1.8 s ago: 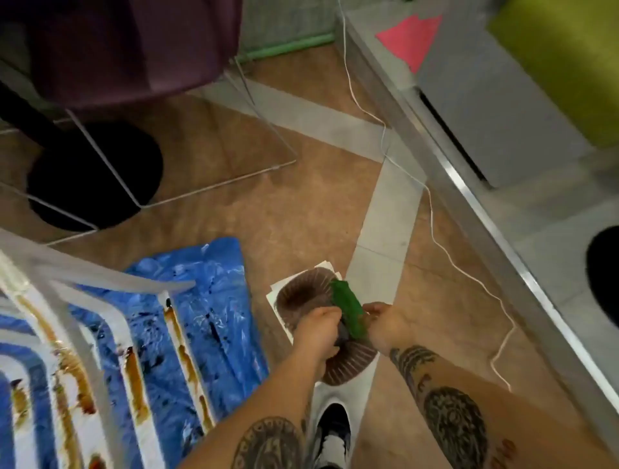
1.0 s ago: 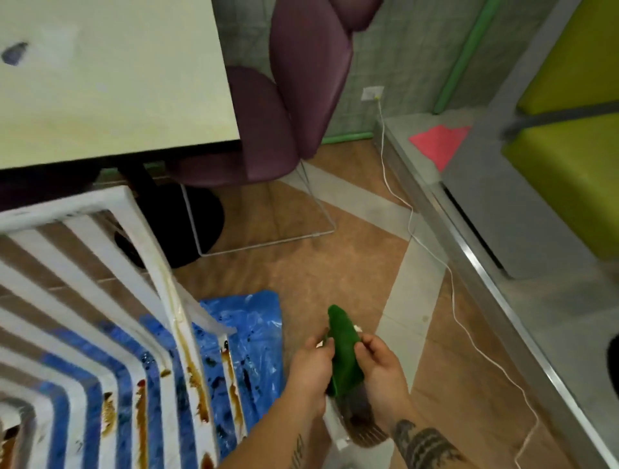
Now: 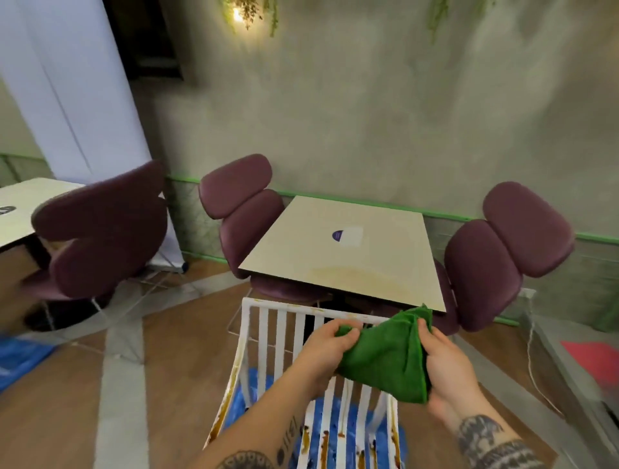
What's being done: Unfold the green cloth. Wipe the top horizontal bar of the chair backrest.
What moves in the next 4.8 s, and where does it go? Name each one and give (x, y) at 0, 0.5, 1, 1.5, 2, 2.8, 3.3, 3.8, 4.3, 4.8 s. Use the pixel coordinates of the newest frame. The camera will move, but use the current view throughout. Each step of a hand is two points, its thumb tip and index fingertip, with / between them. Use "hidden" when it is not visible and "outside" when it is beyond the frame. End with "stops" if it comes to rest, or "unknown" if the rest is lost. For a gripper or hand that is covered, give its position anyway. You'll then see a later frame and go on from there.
green cloth: (390, 355) (388, 336) (340, 307) (322, 317) (308, 344) (312, 381) (297, 360) (292, 342) (268, 299) (269, 301)
left hand: (359, 330)/(362, 328) (347, 274)/(354, 270) (350, 226)/(358, 214) (299, 286)/(310, 287) (294, 310)/(280, 302) (286, 353)/(284, 360) (280, 319)/(298, 336) (243, 314)/(248, 316) (242, 295)/(251, 297) (244, 296)/(250, 298)
right hand: (417, 320)/(400, 319) (424, 326)/(409, 332) (347, 292)/(343, 281) (351, 265)/(327, 295) (329, 334)/(333, 319) (332, 356)/(335, 366) (295, 339)/(291, 338) (295, 322)/(292, 320) (254, 300)/(255, 290) (264, 304)/(256, 297)

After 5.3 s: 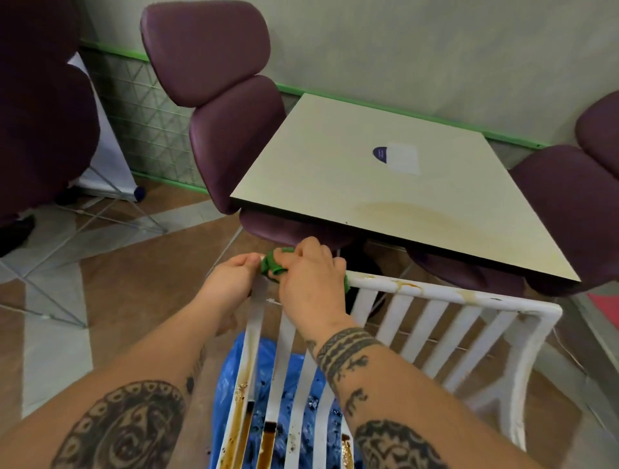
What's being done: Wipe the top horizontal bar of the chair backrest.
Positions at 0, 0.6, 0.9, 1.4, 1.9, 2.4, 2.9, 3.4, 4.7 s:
green cloth: (295, 265) (339, 264) (394, 275) (392, 277) (424, 286) (426, 280) (457, 288) (461, 291) (469, 339)
left hand: (255, 254)/(267, 256) (308, 254)/(311, 263) (306, 259)/(311, 274) (302, 261)/(308, 274) (300, 264)/(304, 277) (354, 269)/(354, 280) (385, 266)/(382, 283) stops
right hand: (287, 268)/(275, 251) (339, 274)/(336, 251) (390, 277)/(397, 263) (389, 277)/(397, 261) (426, 284)/(431, 269) (440, 280)/(437, 277) (471, 303)/(466, 287) (472, 307)/(466, 286) (492, 325)/(490, 329)

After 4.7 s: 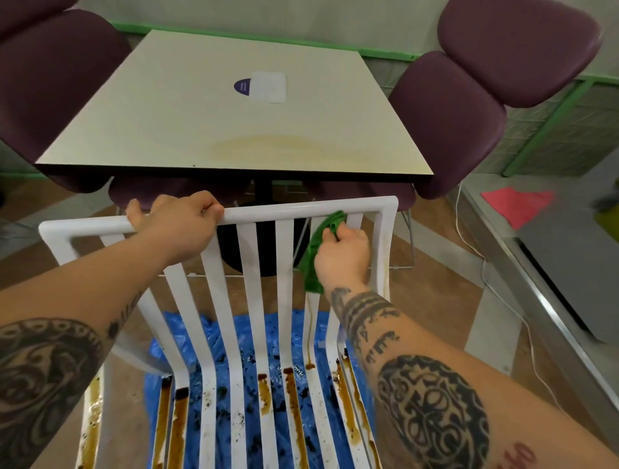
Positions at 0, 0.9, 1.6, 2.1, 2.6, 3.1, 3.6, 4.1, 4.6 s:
green cloth: (317, 250) (298, 262) (247, 271) (253, 258) (267, 242) (300, 235) (256, 254) (201, 261) (163, 263)
left hand: (209, 198)/(214, 215) (207, 200)/(215, 213) (209, 199)/(216, 213) (210, 194)/(217, 205) (210, 195)/(213, 207) (212, 196)/(215, 206) (98, 191)/(107, 172) (56, 224)/(67, 210) (56, 226)/(64, 207)
right hand: (335, 231)/(333, 234) (304, 243)/(307, 227) (264, 244)/(263, 239) (260, 250)/(259, 237) (274, 245)/(269, 221) (301, 241)/(301, 221) (269, 235)/(273, 215) (220, 232)/(220, 226) (174, 238)/(175, 228)

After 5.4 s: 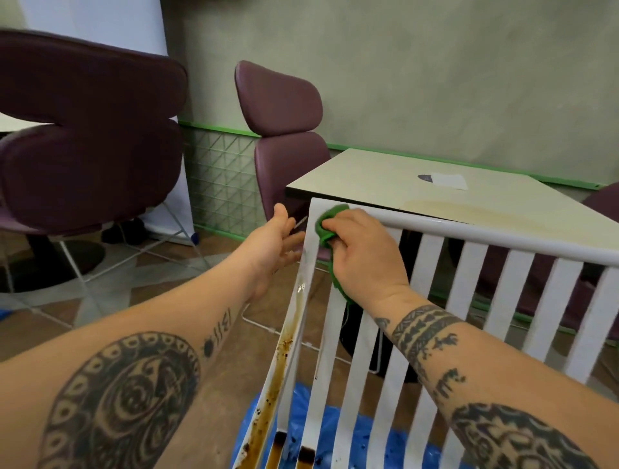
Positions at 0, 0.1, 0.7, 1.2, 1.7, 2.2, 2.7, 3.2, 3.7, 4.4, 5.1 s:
green cloth: (331, 232) (309, 225) (299, 280) (288, 331) (358, 345) (393, 356) (434, 275) (395, 226) (579, 280) outside outside
left hand: (279, 203)/(298, 219) (269, 208)/(308, 228) (255, 254)/(287, 282) (258, 263)/(301, 325) (337, 275)/(337, 268) (406, 303)/(404, 308) (380, 222)/(378, 213) (369, 224)/(372, 205) (387, 237)/(374, 208) (585, 278)/(600, 241) (602, 286)/(601, 246)
right hand: (336, 236)/(323, 220) (316, 238)/(304, 220) (318, 282)/(297, 269) (313, 340)/(283, 325) (373, 305)/(359, 297) (475, 295)/(476, 280) (436, 245)/(431, 241) (401, 222)/(406, 216) (609, 255)/(604, 239) outside outside

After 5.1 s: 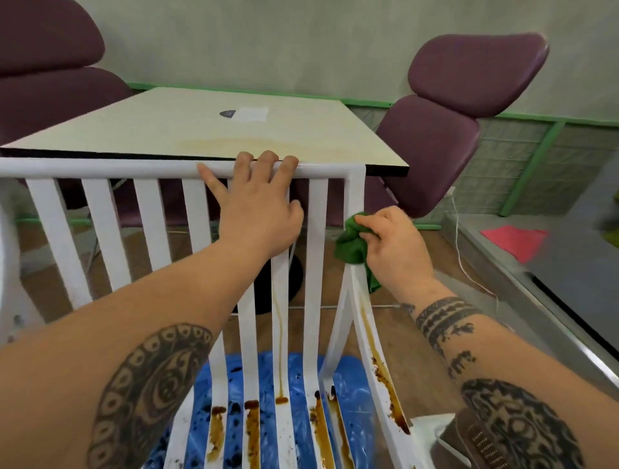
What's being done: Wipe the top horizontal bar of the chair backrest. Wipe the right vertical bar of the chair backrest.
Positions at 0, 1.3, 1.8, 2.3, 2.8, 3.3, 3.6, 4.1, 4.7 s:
green cloth: (355, 247) (383, 350) (364, 316) (388, 336) (408, 343) (424, 320) (428, 321) (368, 340) (397, 395)
left hand: (292, 198)/(290, 162) (289, 213)/(291, 165) (346, 293)/(361, 304) (363, 320)/(360, 326) (366, 308)/(363, 313) (421, 298)/(404, 283) (418, 299)/(411, 286) (350, 331)/(377, 345) (383, 443)/(392, 424)
right hand: (368, 234)/(359, 220) (379, 321)/(362, 309) (379, 312)/(358, 292) (384, 311)/(368, 300) (396, 301)/(395, 305) (431, 266)/(414, 266) (428, 269)/(410, 272) (380, 349)/(361, 331) (407, 392)/(383, 378)

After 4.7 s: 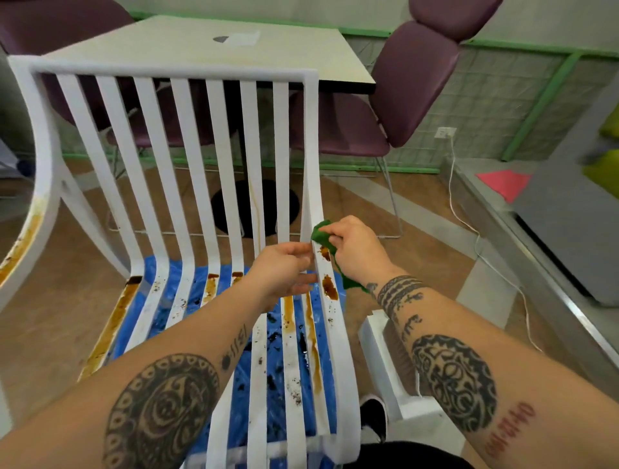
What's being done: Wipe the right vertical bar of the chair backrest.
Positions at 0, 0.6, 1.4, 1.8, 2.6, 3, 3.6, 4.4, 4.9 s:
green cloth: (328, 242) (350, 268) (326, 250) (359, 292) (338, 324) (354, 404) (305, 356) (226, 354) (210, 295)
left hand: (309, 262)/(316, 249) (319, 281)/(314, 257) (318, 282)/(328, 285) (316, 290)/(328, 284) (301, 279)/(313, 293) (286, 288)/(296, 300) (307, 301)/(311, 295) (188, 286)/(223, 300) (168, 268)/(203, 285)
right hand: (334, 238)/(320, 232) (341, 240)/(327, 241) (335, 246)/(315, 241) (344, 262)/(324, 268) (348, 330)/(320, 320) (353, 379)/(325, 387) (317, 293)/(310, 275) (244, 301)/(235, 302) (218, 241)/(210, 250)

